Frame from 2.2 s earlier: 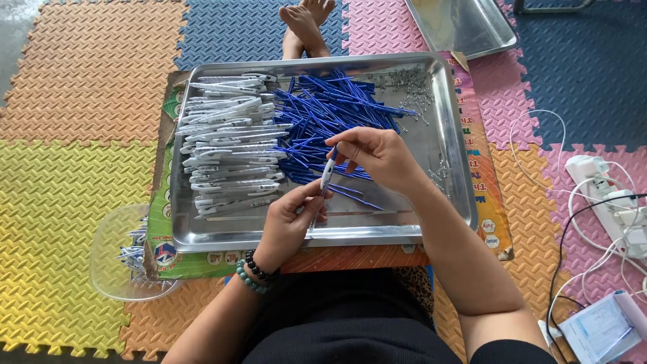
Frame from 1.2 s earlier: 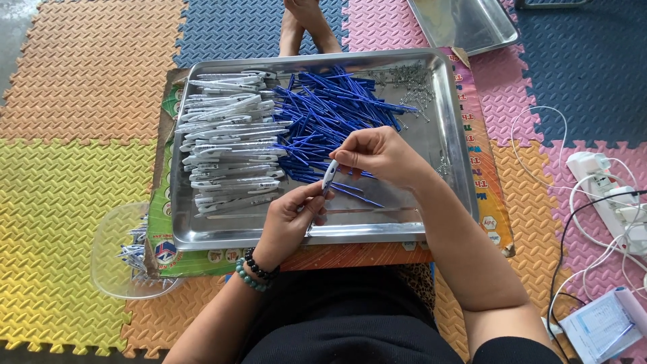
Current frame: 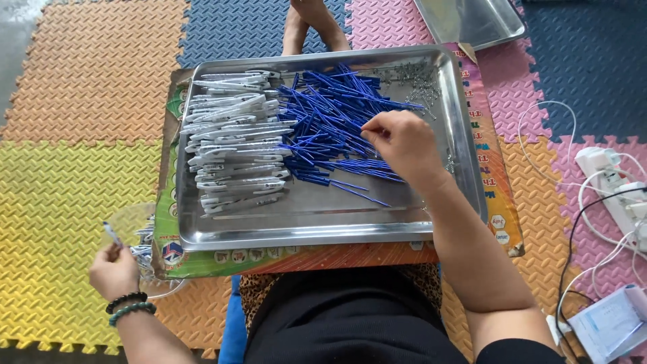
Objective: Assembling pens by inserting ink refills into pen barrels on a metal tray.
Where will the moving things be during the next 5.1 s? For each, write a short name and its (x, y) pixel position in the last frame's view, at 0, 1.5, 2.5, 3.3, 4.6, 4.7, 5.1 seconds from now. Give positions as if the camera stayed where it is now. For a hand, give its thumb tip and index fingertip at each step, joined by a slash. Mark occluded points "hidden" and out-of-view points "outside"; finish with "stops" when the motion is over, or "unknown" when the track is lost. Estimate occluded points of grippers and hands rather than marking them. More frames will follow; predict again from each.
white pen barrel: hidden (252, 159) (310, 186) (332, 185) (322, 191) (321, 191) (337, 191)
small metal spring: hidden hidden hidden hidden (331, 190) (334, 185) (346, 160)
left hand: (126, 249)/(120, 246) (246, 168)/(248, 152) (319, 183)/(323, 162) (339, 204)/(333, 170) (332, 205)/(321, 185) (331, 204)/(321, 184) (340, 206)/(337, 182)
right hand: (367, 135)/(366, 132) (386, 145)/(377, 142) (382, 145)/(375, 141) (368, 156)/(362, 147) (343, 197)/(334, 186) (344, 194)/(337, 181) (356, 163)/(354, 153)

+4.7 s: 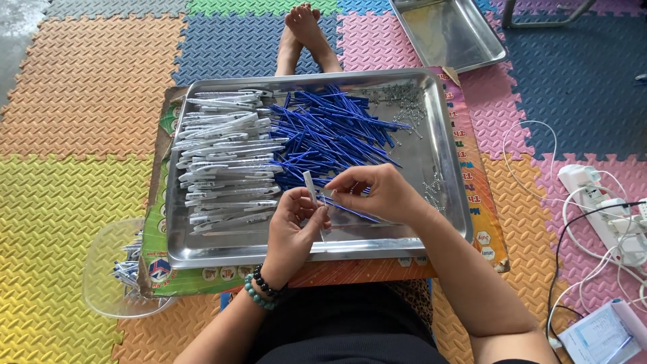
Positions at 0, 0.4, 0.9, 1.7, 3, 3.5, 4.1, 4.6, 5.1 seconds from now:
white pen barrel: (314, 198) (330, 198) (332, 199) (331, 199) (333, 199) (315, 192) (299, 187) (328, 194) (329, 195)
small metal spring: (327, 192) (338, 168) (341, 169) hidden hidden hidden hidden hidden hidden
left hand: (324, 211)/(314, 192) (333, 213)/(329, 190) (332, 212)/(331, 187) (331, 210)/(330, 184) (334, 210)/(334, 187) (318, 203)/(319, 183) (308, 196)/(306, 178) (331, 208)/(331, 185) (331, 209)/(331, 186)
right hand: (336, 201)/(329, 189) (347, 171)/(345, 161) (350, 168)/(348, 160) (344, 174)/(340, 172) (369, 149)/(377, 124) (350, 159)/(345, 140) (321, 189)/(324, 188) (347, 161)/(348, 125) (348, 167)/(351, 122)

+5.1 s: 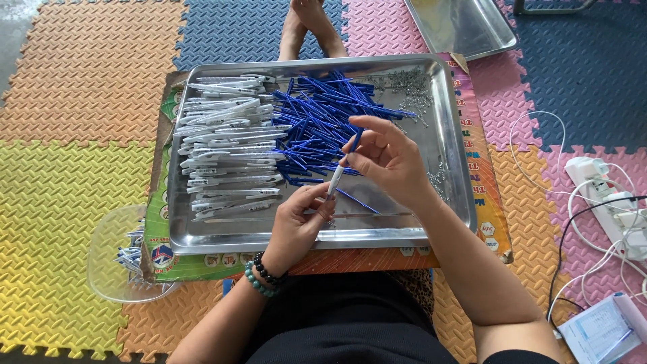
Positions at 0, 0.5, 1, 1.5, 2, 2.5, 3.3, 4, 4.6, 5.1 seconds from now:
white pen barrel: hidden hidden hidden hidden hidden hidden hidden (250, 201) (330, 194) (328, 198)
left hand: (333, 204)/(333, 180) (333, 204)/(333, 180) (331, 202)/(333, 179) (329, 201)/(330, 179) (329, 203)/(332, 184) (329, 203)/(332, 184) (128, 254)/(118, 245) (248, 218)/(250, 196) (332, 211)/(330, 183) (334, 210)/(330, 183)
right hand: (351, 161)/(354, 115) (352, 156)/(347, 132) (350, 153)/(347, 138) (346, 156)/(341, 155) (348, 161)/(340, 161) (347, 161)/(341, 161) (332, 213)/(337, 212) (334, 190)/(324, 185) (347, 165)/(351, 157) (336, 179)/(336, 177)

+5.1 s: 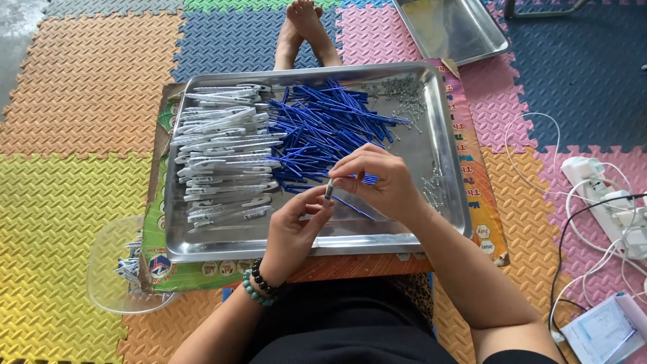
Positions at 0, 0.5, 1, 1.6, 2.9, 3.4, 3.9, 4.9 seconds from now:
blue ink refill: (354, 207) (346, 198) (372, 148) hidden hidden hidden hidden hidden
left hand: (333, 211)/(329, 185) (319, 203)/(311, 175) (335, 216)/(327, 182) (338, 218)/(331, 184) (327, 209)/(323, 181) (332, 212)/(331, 183) stops
right hand: (334, 180)/(333, 178) (340, 197)/(341, 193) (384, 140)/(400, 111) (370, 146)/(371, 118) (366, 152)/(364, 147) (363, 155)/(359, 149) (352, 166)/(354, 151) (342, 171)/(337, 168)

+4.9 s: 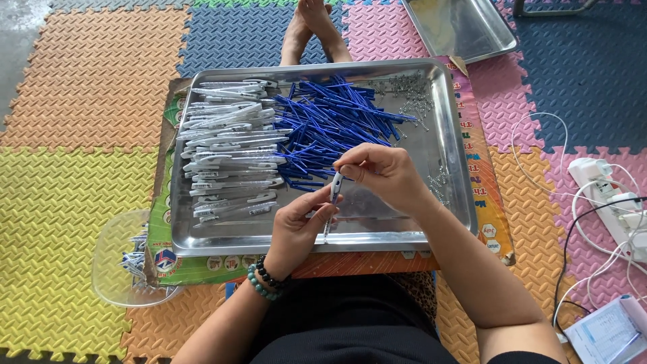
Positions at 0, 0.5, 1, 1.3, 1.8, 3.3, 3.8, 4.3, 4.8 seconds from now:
white pen barrel: hidden hidden hidden hidden hidden hidden (244, 210) (301, 182) (316, 183)
left hand: (332, 209)/(332, 182) (333, 209)/(333, 183) (335, 210)/(337, 185) (335, 211)/(337, 188) (336, 210)/(338, 189) (188, 218)/(185, 205) (244, 210)/(245, 197) (289, 188)/(282, 183) (302, 193)/(299, 189)
right hand: (344, 169)/(339, 167) (342, 174)/(346, 173) (346, 174)/(345, 172) (346, 179)/(352, 175) (346, 178)/(354, 174) (368, 160)/(370, 161) (371, 144)/(362, 135) (360, 156)/(363, 147) (357, 163)/(359, 154)

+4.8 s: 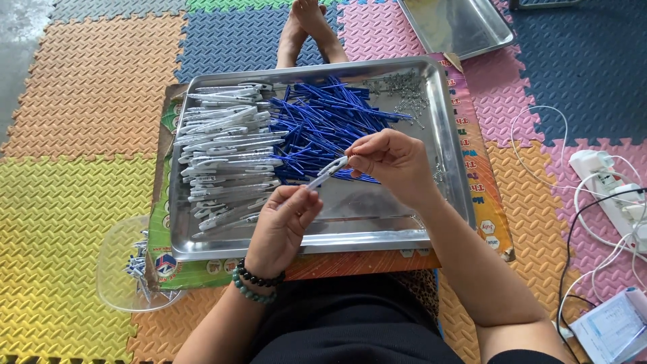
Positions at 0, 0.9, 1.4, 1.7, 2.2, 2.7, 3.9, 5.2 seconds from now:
white pen barrel: (315, 182) (321, 190) (328, 192) (333, 195) (330, 195) (324, 191) (322, 191) (334, 192)
blue ink refill: hidden hidden (360, 136) (377, 127) (343, 155) hidden hidden hidden
blue pen plunger: hidden hidden hidden hidden hidden hidden (337, 180) (349, 154)
left hand: (301, 192)/(299, 189) (327, 206)/(323, 190) (331, 211)/(329, 194) (334, 212)/(333, 194) (333, 211)/(331, 192) (328, 210)/(325, 191) (327, 206)/(323, 189) (332, 215)/(332, 195)
right hand: (355, 161)/(357, 152) (369, 159)/(372, 157) (363, 140)/(364, 117) (370, 142)/(374, 117) (353, 152)/(348, 133) (352, 148)/(352, 146) (343, 190)/(343, 179) (354, 154)/(353, 136)

